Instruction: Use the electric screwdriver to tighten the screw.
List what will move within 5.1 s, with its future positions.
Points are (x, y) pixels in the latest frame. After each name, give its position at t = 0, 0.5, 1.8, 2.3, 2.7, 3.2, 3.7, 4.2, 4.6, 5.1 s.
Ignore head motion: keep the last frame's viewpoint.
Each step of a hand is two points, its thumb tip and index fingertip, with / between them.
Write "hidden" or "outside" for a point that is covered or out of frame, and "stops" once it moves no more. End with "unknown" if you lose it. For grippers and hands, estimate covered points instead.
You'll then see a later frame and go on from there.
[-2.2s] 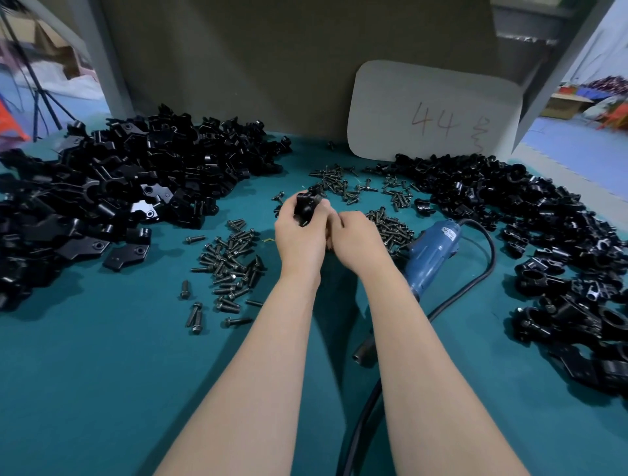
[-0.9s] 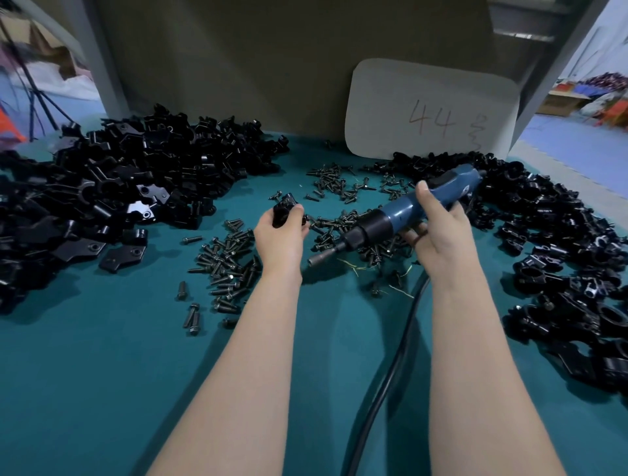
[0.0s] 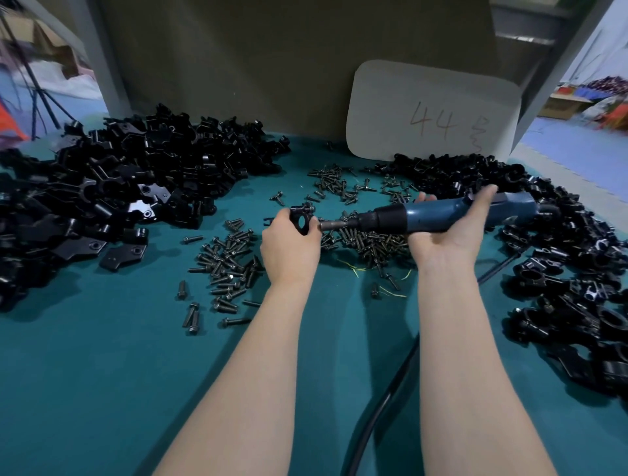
blue electric screwdriver: (437, 216) (446, 219) (443, 218) (439, 217) (438, 215) (441, 205) (451, 193) (467, 190) (462, 179) (458, 165)
black clamp assembly with screws: (297, 220) (305, 221) (305, 221) (305, 221) (304, 221) (303, 222) (309, 226) (296, 213) stops
left hand: (311, 212)/(301, 219) (319, 218)/(308, 226) (320, 220)/(303, 224) (318, 220)/(302, 225) (316, 220)/(302, 226) (317, 223)/(303, 234) (328, 229)/(312, 241) (306, 207)/(304, 214) stops
right hand: (484, 175)/(448, 186) (475, 184)/(456, 200) (464, 189)/(453, 203) (459, 187)/(449, 201) (455, 186)/(447, 200) (460, 173)/(444, 179) (471, 163)/(457, 166) (499, 156)/(475, 159) (472, 147)/(468, 151) (449, 143)/(462, 138)

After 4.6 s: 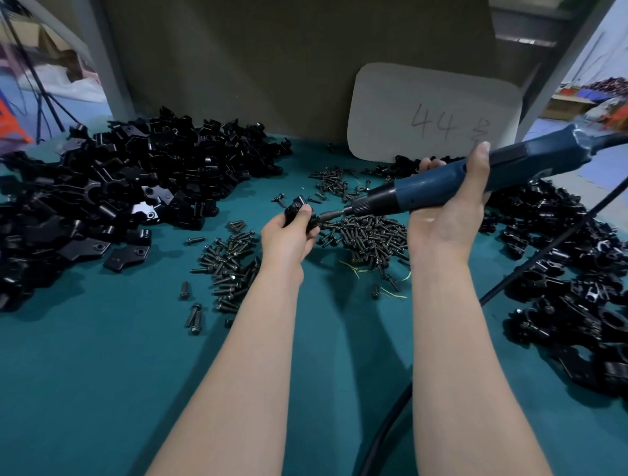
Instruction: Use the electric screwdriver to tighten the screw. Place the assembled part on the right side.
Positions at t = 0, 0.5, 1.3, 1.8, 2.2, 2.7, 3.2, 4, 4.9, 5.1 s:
blue electric screwdriver: (461, 181) (457, 166) (442, 167) (435, 167) (443, 163) (484, 186) (429, 260) (445, 255) stops
black clamp assembly with screws: (299, 214) (295, 214) (290, 214) (286, 213) (290, 212) (313, 221) (378, 214) (569, 289) hidden hidden
black metal bracket: hidden hidden hidden hidden hidden hidden hidden hidden (200, 204) (214, 204)
left hand: (307, 208)/(310, 213) (303, 207)/(308, 215) (297, 204)/(302, 213) (295, 203)/(300, 213) (299, 206)/(303, 214) (324, 221)/(307, 220) (392, 214)/(388, 197) (563, 291)/(579, 290) (148, 174)/(148, 163) (164, 171)/(159, 158)
right hand: (472, 149)/(468, 153) (448, 146)/(462, 140) (426, 144)/(453, 141) (421, 145)/(445, 145) (426, 143)/(444, 139) (518, 122)/(487, 155) (417, 235)/(450, 221) (614, 249)/(611, 239) (204, 217)/(199, 191) (216, 213)/(216, 202)

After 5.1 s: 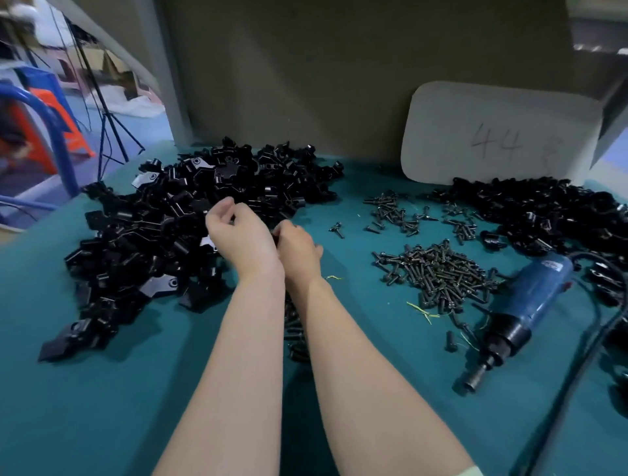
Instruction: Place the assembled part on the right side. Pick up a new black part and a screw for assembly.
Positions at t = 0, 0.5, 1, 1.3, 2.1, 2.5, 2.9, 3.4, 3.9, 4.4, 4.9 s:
black metal bracket: (276, 237) (469, 209) (456, 214) (440, 220) (432, 222) (389, 243) (402, 254) (393, 246) (396, 244) (378, 240) (380, 240)
small black clamp cap: (494, 240) (483, 240) (473, 240) (467, 240) (480, 224) (441, 234) (439, 248) (434, 247) (439, 238) (432, 230) (405, 235)
left hand: (236, 210)/(231, 197) (453, 200)/(459, 217) (461, 201)/(456, 205) (448, 215)/(437, 212) (432, 223)/(424, 221) (391, 246)/(377, 209) (408, 245)/(390, 205) (390, 236)/(390, 228) (398, 247)/(414, 237) (426, 257)/(392, 223) (401, 250)/(388, 226)
right hand: (278, 246)/(277, 234) (474, 221)/(472, 210) (474, 251)/(484, 242) (474, 252)/(482, 241) (487, 211)/(498, 212) (421, 233)/(420, 229) (418, 241)/(417, 241) (414, 240)/(412, 235) (417, 228)/(412, 227) (413, 228)/(423, 216) (393, 240)/(401, 222)

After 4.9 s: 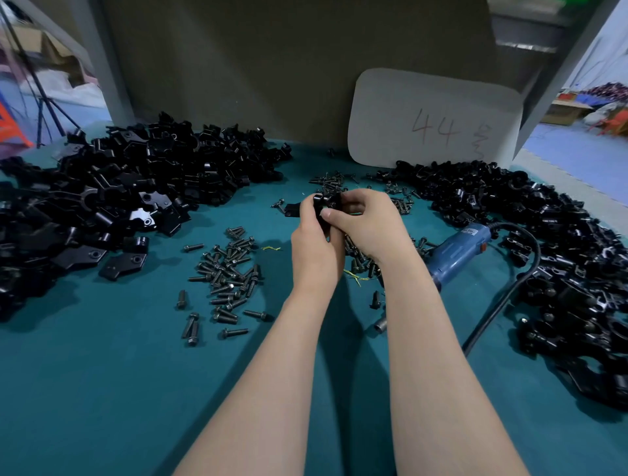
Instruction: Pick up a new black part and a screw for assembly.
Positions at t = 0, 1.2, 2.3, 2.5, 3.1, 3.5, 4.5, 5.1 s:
black metal bracket: (312, 209) (303, 212) (314, 224) (312, 225) (309, 223) (313, 222) (300, 216) (303, 213)
small black clamp cap: (335, 202) (315, 219) (328, 225) (325, 227) (323, 226) (328, 224) (311, 226) (312, 210)
dark metal screw: hidden hidden (329, 207) (322, 210) (324, 210) (326, 213) hidden (307, 201)
dark metal screw: hidden hidden hidden hidden hidden hidden (344, 240) (327, 221)
left hand: (331, 217)/(320, 196) (314, 206)/(315, 211) (336, 209)/(328, 224) (330, 214)/(320, 228) (330, 214)/(319, 222) (331, 218)/(319, 224) (313, 212)/(311, 217) (313, 208)/(311, 211)
right hand: (322, 207)/(332, 191) (346, 262)/(358, 252) (333, 202)/(330, 198) (329, 203)/(322, 199) (326, 204)/(332, 206) (329, 198)/(334, 211) (351, 247)/(344, 240) (332, 219)/(324, 210)

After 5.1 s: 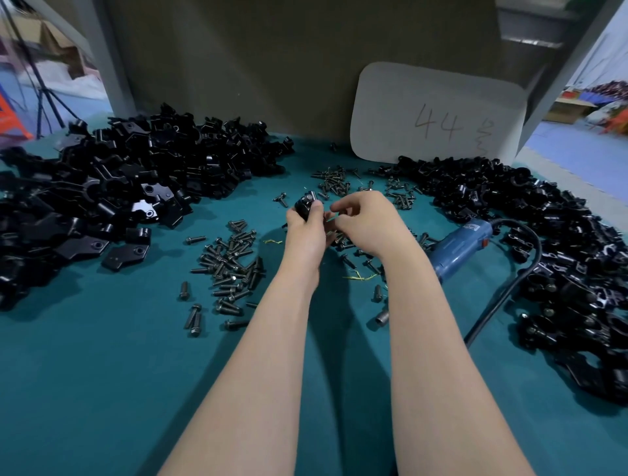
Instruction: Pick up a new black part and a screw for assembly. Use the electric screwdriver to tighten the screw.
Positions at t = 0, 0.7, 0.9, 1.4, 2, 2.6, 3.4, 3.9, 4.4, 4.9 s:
blue electric screwdriver: (446, 261) (446, 261) (446, 261) (446, 261) (446, 261) (446, 261) (434, 270) (442, 234) (422, 215) (417, 222)
black metal bracket: (305, 206) (312, 206) (306, 207) (305, 205) (305, 206) (308, 203) (303, 209) (304, 214) (289, 213) (292, 215)
small black clamp cap: (314, 203) (322, 200) (316, 199) (319, 214) (315, 200) (317, 197) (320, 219) (319, 223) hidden hidden
dark metal screw: (330, 215) (340, 219) (336, 216) (326, 215) hidden hidden (327, 221) (326, 223) (314, 223) (317, 227)
left hand: (315, 201)/(313, 205) (330, 201)/(329, 199) (321, 202)/(321, 202) (318, 200)/(319, 204) (317, 199)/(315, 194) (323, 198)/(321, 193) (314, 204)/(315, 209) (316, 208)/(317, 215) (302, 208)/(295, 212) (305, 209)/(301, 212)
right hand: (335, 212)/(327, 204) (333, 214)/(322, 213) (336, 216)/(326, 212) (332, 210)/(333, 211) (331, 208)/(328, 215) (334, 216)/(329, 215) (420, 213)/(464, 208) (435, 216)/(449, 218) (454, 187)/(443, 196) (455, 185)/(426, 199)

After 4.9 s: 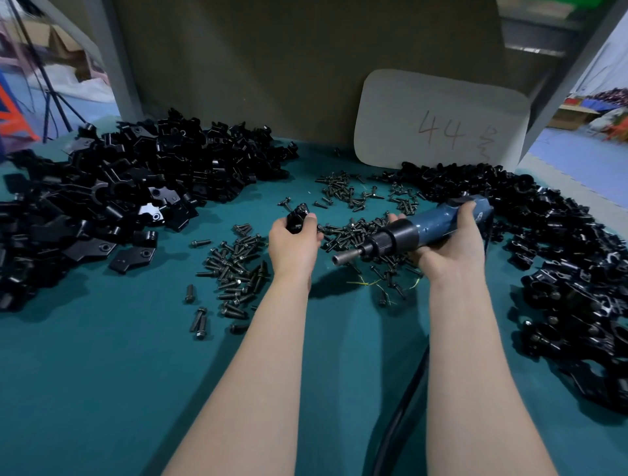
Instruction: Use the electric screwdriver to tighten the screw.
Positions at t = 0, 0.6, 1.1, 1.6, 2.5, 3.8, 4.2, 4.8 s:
blue electric screwdriver: (422, 229) (443, 230) (457, 230) (453, 231) (443, 226) (460, 204) (467, 197) (476, 194)
black metal bracket: (296, 220) (294, 222) (309, 223) (314, 224) (309, 221) (318, 232) (321, 233) (308, 220)
small black clamp cap: hidden (308, 225) (322, 226) (327, 228) (321, 225) (326, 233) (328, 234) (322, 229)
dark metal screw: hidden (309, 212) (323, 214) (328, 217) (321, 215) hidden hidden hidden
left hand: (310, 213)/(305, 216) (311, 217)/(289, 212) (323, 221)/(311, 223) (330, 224)/(317, 225) (322, 222)/(306, 222) (333, 233)/(315, 242) (338, 237)/(323, 252) (317, 213)/(321, 221)
right hand: (459, 192)/(430, 205) (475, 192)/(464, 207) (489, 194)/(478, 212) (478, 198)/(475, 221) (461, 201)/(467, 217) (472, 172)/(471, 177) (475, 165)/(478, 169) (488, 157)/(495, 172)

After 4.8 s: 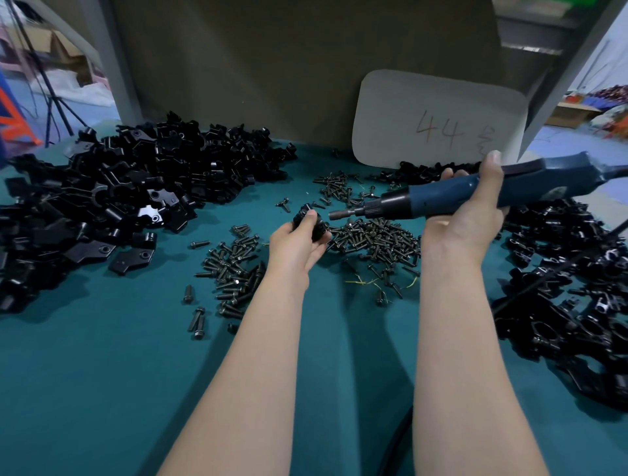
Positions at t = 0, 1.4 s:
blue electric screwdriver: (469, 192) (462, 174)
small black clamp cap: (319, 229) (307, 210)
right hand: (482, 156)/(489, 170) (446, 148)/(477, 150)

